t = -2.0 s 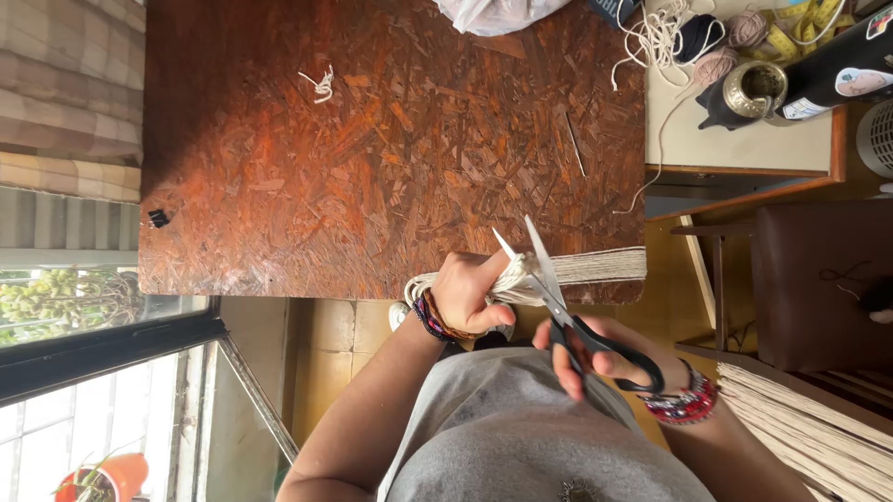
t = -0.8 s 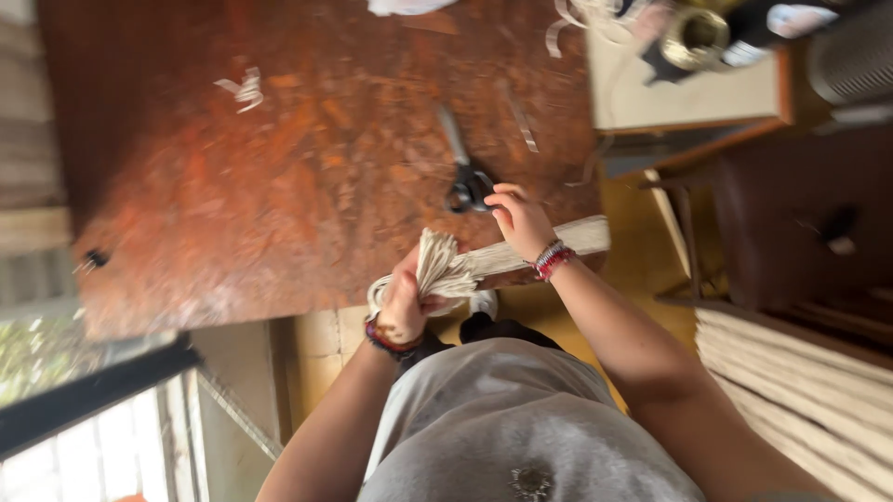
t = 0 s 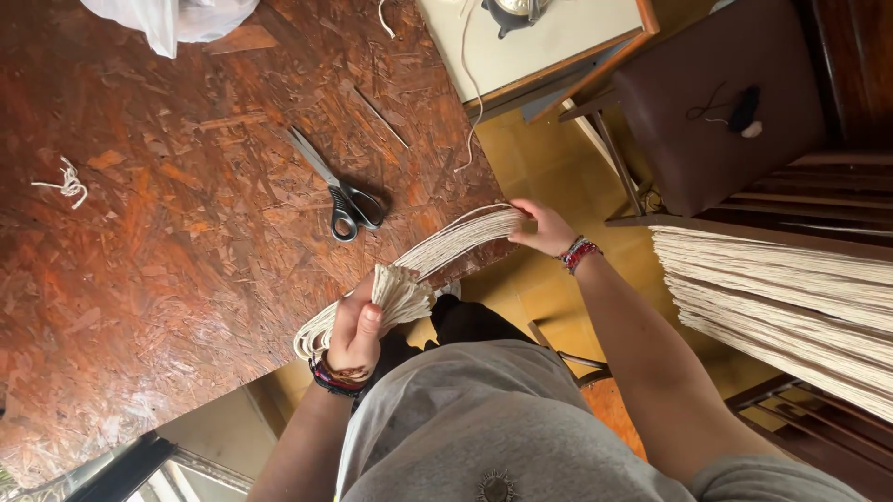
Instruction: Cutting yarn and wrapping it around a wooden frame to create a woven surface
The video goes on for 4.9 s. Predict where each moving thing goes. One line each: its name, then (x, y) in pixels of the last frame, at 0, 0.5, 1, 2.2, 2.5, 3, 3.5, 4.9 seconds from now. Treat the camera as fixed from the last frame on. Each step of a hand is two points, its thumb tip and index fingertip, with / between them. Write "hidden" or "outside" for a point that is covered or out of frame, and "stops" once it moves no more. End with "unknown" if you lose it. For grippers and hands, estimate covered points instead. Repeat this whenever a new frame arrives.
bundle of cream yarn strands: (426, 259) (452, 271) (576, 331) (857, 456) (867, 422) (887, 419) (857, 399) outside
left hand: (374, 293)/(416, 274) (372, 278)/(398, 258) (413, 287)/(421, 292) (643, 300)/(625, 265) (698, 289)/(699, 274) (707, 304)/(711, 300) (797, 386)/(825, 360) outside
right hand: (508, 239)/(511, 201) (545, 246)/(557, 245) (654, 376)/(649, 391) (869, 483)/(859, 498) (884, 443)/(882, 448) outside (862, 420)/(857, 430) outside

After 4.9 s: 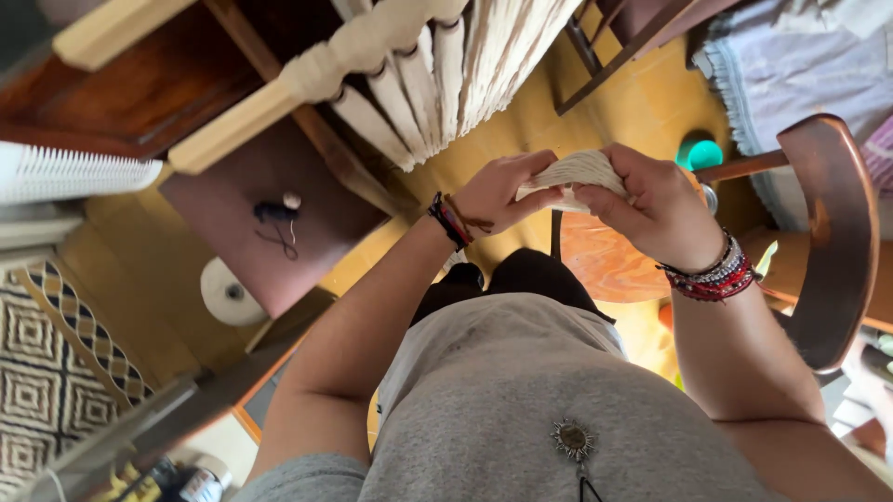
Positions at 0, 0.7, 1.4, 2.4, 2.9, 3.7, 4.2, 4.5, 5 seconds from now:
bundle of cream yarn strands: (579, 172) (607, 111) (638, 111) outside outside outside outside outside outside
left hand: (562, 194)/(556, 182) (590, 137)/(581, 126) (512, 172)/(504, 174) outside outside outside outside outside outside
right hand: (587, 195)/(593, 189) (602, 115)/(614, 125) (702, 48)/(695, 48) outside outside outside outside outside outside

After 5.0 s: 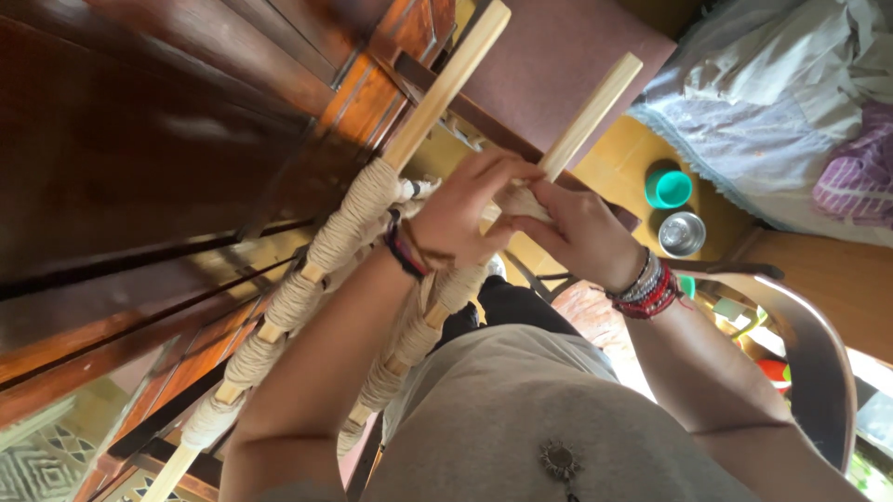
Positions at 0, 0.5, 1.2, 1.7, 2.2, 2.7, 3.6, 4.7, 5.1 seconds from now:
bundle of cream yarn strands: (520, 201) (543, 199) (539, 199) (524, 202) (513, 210) (518, 215) (512, 214) stops
left hand: (516, 224)/(541, 169) (533, 204)/(529, 183) (525, 200)/(524, 181) (503, 207)/(507, 184) (492, 213)/(503, 186) (511, 209)/(528, 197) (513, 216)/(515, 205) (514, 215)/(513, 204) (514, 213)/(517, 194)
right hand: (517, 219)/(538, 213) (536, 225)/(552, 195) (533, 220)/(546, 207) (523, 217)/(535, 198) (513, 234)/(545, 218) (507, 230)/(518, 217) (496, 230)/(502, 202) (493, 237)/(503, 200) (483, 231)/(495, 190)

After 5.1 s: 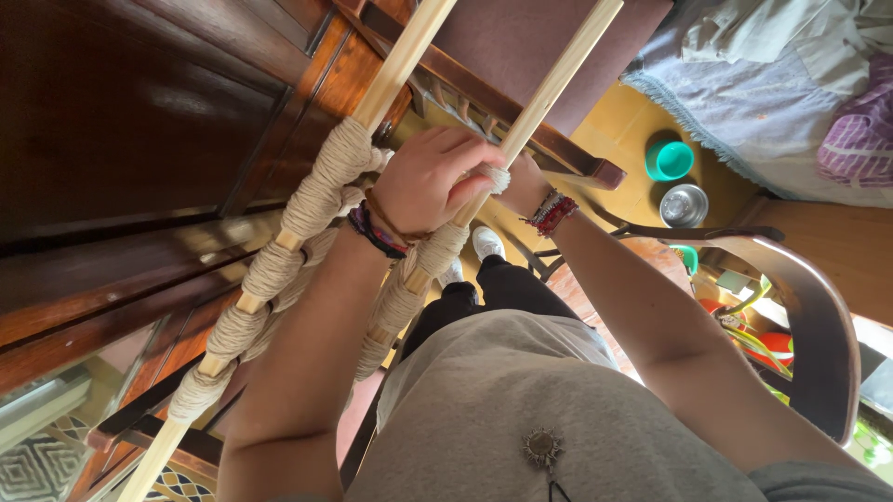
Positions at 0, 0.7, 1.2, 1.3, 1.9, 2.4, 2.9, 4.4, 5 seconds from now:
left hand: (498, 177)/(501, 158) (479, 208)/(494, 185) (467, 203)/(491, 168) (465, 198)/(489, 153) (463, 188)/(495, 160) (305, 317)/(322, 278) (380, 450)/(381, 425) outside outside
right hand: (475, 206)/(486, 163) (493, 244)/(504, 178) (500, 249)/(497, 191) (502, 248)/(501, 190) (493, 254)/(489, 198) (513, 208)/(478, 170) (399, 434)/(358, 445) outside outside

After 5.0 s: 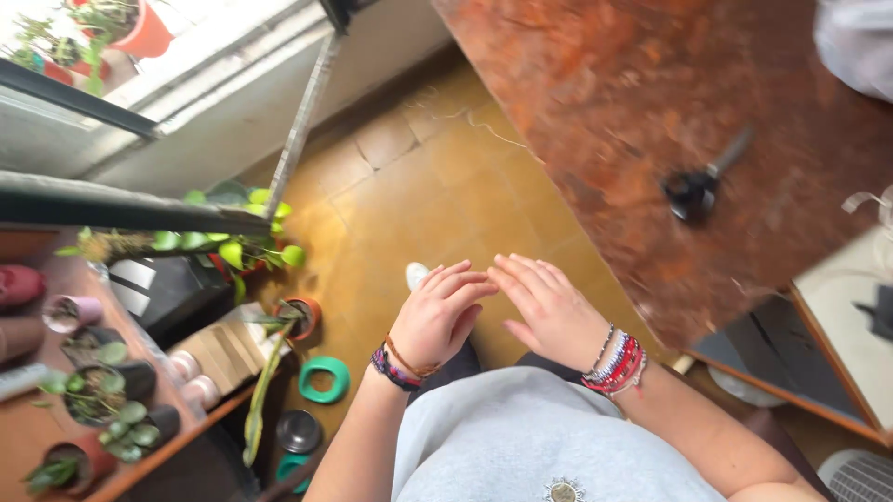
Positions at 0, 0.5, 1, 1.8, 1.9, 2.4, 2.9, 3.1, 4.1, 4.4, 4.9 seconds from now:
small spool of cream yarn: hidden hidden (579, 137) (579, 137) (579, 137) (579, 137) (579, 137) (579, 137) (594, 198) (593, 199) (498, 179)
long single strand of cream yarn: (474, 123) (474, 123) (474, 123) (443, 163) (426, 157) (422, 153) (437, 167) (456, 179) (421, 167) (433, 168) (410, 141)
left hand: (479, 310)/(492, 293) (430, 176)/(436, 164) (448, 170)/(450, 165) (437, 173)/(439, 144) (433, 172)/(436, 154) (433, 174)/(436, 196) (435, 162)/(441, 159) (466, 204)/(475, 208) (436, 198)/(435, 190) (440, 203)/(442, 195) (427, 171)/(418, 148)
right hand: (503, 325)/(489, 272) (464, 207)/(465, 181) (503, 159)/(510, 151) (441, 180)/(437, 170) (435, 176)/(433, 175) (432, 165)/(428, 154) (456, 204)/(457, 210) (416, 217)/(419, 219) (561, 224)/(574, 209) (577, 205)/(589, 200) (503, 194)/(516, 191)

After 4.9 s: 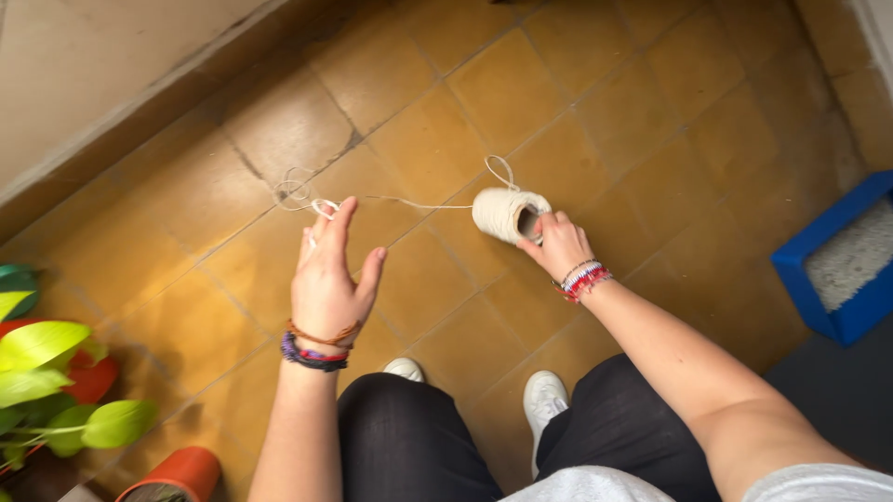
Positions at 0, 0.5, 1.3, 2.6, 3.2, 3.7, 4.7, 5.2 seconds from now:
small spool of cream yarn: (509, 216) (479, 256) (467, 249) stops
long single strand of cream yarn: (324, 209) (368, 213) hidden hidden hidden hidden hidden hidden
left hand: (379, 251)/(350, 198) (394, 251)/(397, 220) unknown
right hand: (519, 241)/(541, 234) (496, 290)/(500, 265) unknown

